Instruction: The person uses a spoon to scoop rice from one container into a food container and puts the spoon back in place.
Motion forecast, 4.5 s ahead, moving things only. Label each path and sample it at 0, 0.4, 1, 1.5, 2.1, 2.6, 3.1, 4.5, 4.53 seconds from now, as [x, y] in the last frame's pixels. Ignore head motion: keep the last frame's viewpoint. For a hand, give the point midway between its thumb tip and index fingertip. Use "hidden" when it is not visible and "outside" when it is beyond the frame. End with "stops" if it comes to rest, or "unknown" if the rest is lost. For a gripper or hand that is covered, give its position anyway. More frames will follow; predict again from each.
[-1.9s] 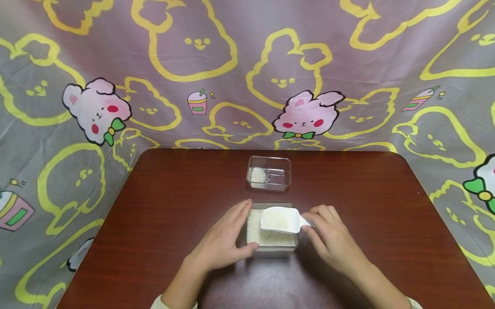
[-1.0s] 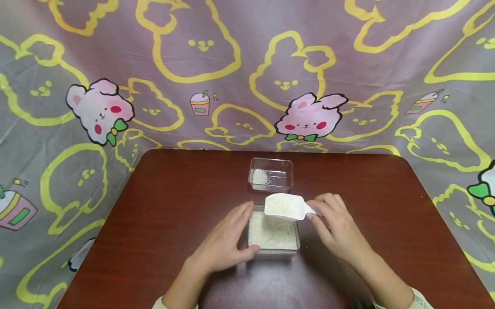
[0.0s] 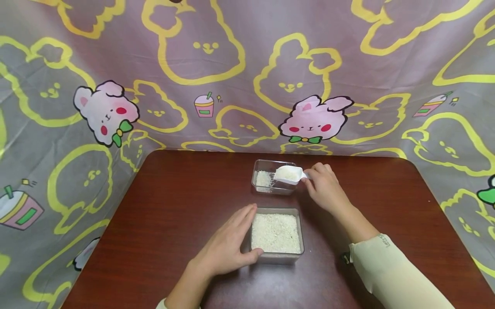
white plastic scoop: [292, 175] [289, 176] [292, 175] [297, 172] [303, 181] [299, 217] [292, 227] [275, 232] [275, 232]
right hand: [303, 177] [301, 177] [306, 172] [310, 175] [318, 186] [315, 217] [309, 222] [285, 236] [286, 235]

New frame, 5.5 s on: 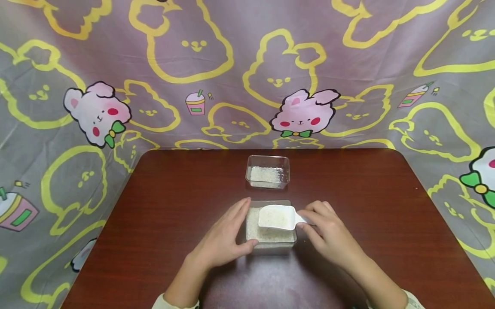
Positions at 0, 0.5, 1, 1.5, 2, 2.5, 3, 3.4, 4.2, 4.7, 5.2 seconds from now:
white plastic scoop: [282, 218] [282, 221] [281, 221] [282, 215] [286, 185] [283, 165] [278, 170] [278, 170] [278, 169] [281, 171] [283, 168]
right hand: [297, 221] [298, 224] [298, 226] [299, 219] [302, 189] [296, 169] [289, 172] [289, 170] [290, 167] [294, 172] [294, 171]

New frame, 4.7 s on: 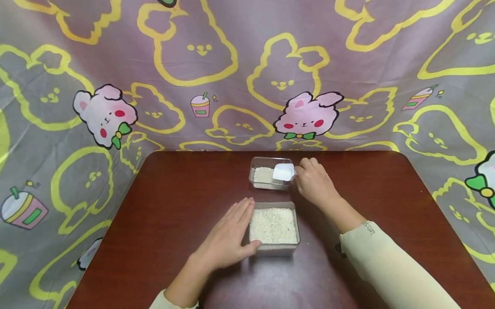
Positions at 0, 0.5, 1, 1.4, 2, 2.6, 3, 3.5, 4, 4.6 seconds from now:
white plastic scoop: [285, 173] [286, 170] [286, 171] [290, 203] [285, 216] [281, 218] [273, 220] [271, 219] [279, 218] [285, 215]
right hand: [297, 174] [297, 173] [300, 175] [304, 203] [303, 212] [297, 216] [286, 217] [283, 220] [294, 219] [301, 217]

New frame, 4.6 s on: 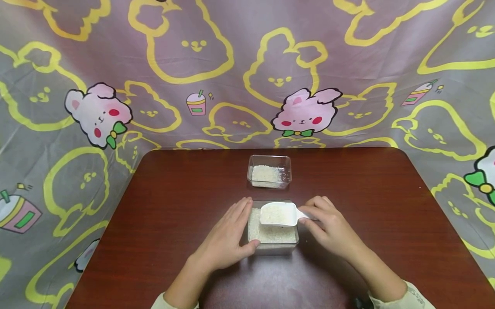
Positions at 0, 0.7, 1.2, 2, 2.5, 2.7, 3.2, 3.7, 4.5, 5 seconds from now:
white plastic scoop: [283, 215] [285, 212] [284, 214] [284, 200] [284, 172] [284, 167] [281, 169] [280, 167] [282, 166] [285, 167]
right hand: [299, 217] [301, 215] [301, 217] [301, 204] [298, 176] [298, 170] [292, 169] [293, 167] [297, 165] [297, 168]

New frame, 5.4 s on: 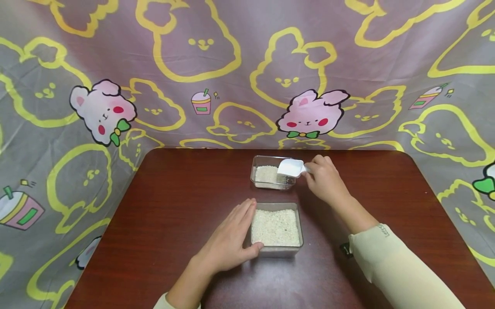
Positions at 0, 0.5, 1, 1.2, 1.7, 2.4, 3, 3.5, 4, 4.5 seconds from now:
white plastic scoop: [293, 168] [296, 166] [299, 181] [298, 196] [288, 226] [273, 233] [277, 227] [283, 225] stops
right hand: [305, 171] [309, 170] [316, 186] [316, 199] [301, 222] [287, 234] [289, 229] [298, 227] stops

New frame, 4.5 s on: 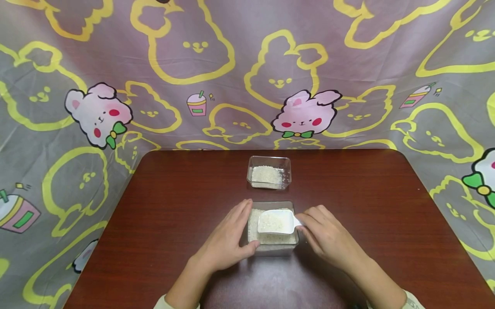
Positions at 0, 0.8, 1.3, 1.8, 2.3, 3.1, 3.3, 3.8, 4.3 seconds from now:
white plastic scoop: [281, 221] [282, 219] [285, 212] [288, 180] [292, 168] [293, 170] stops
right hand: [296, 223] [298, 220] [301, 214] [303, 185] [305, 172] stops

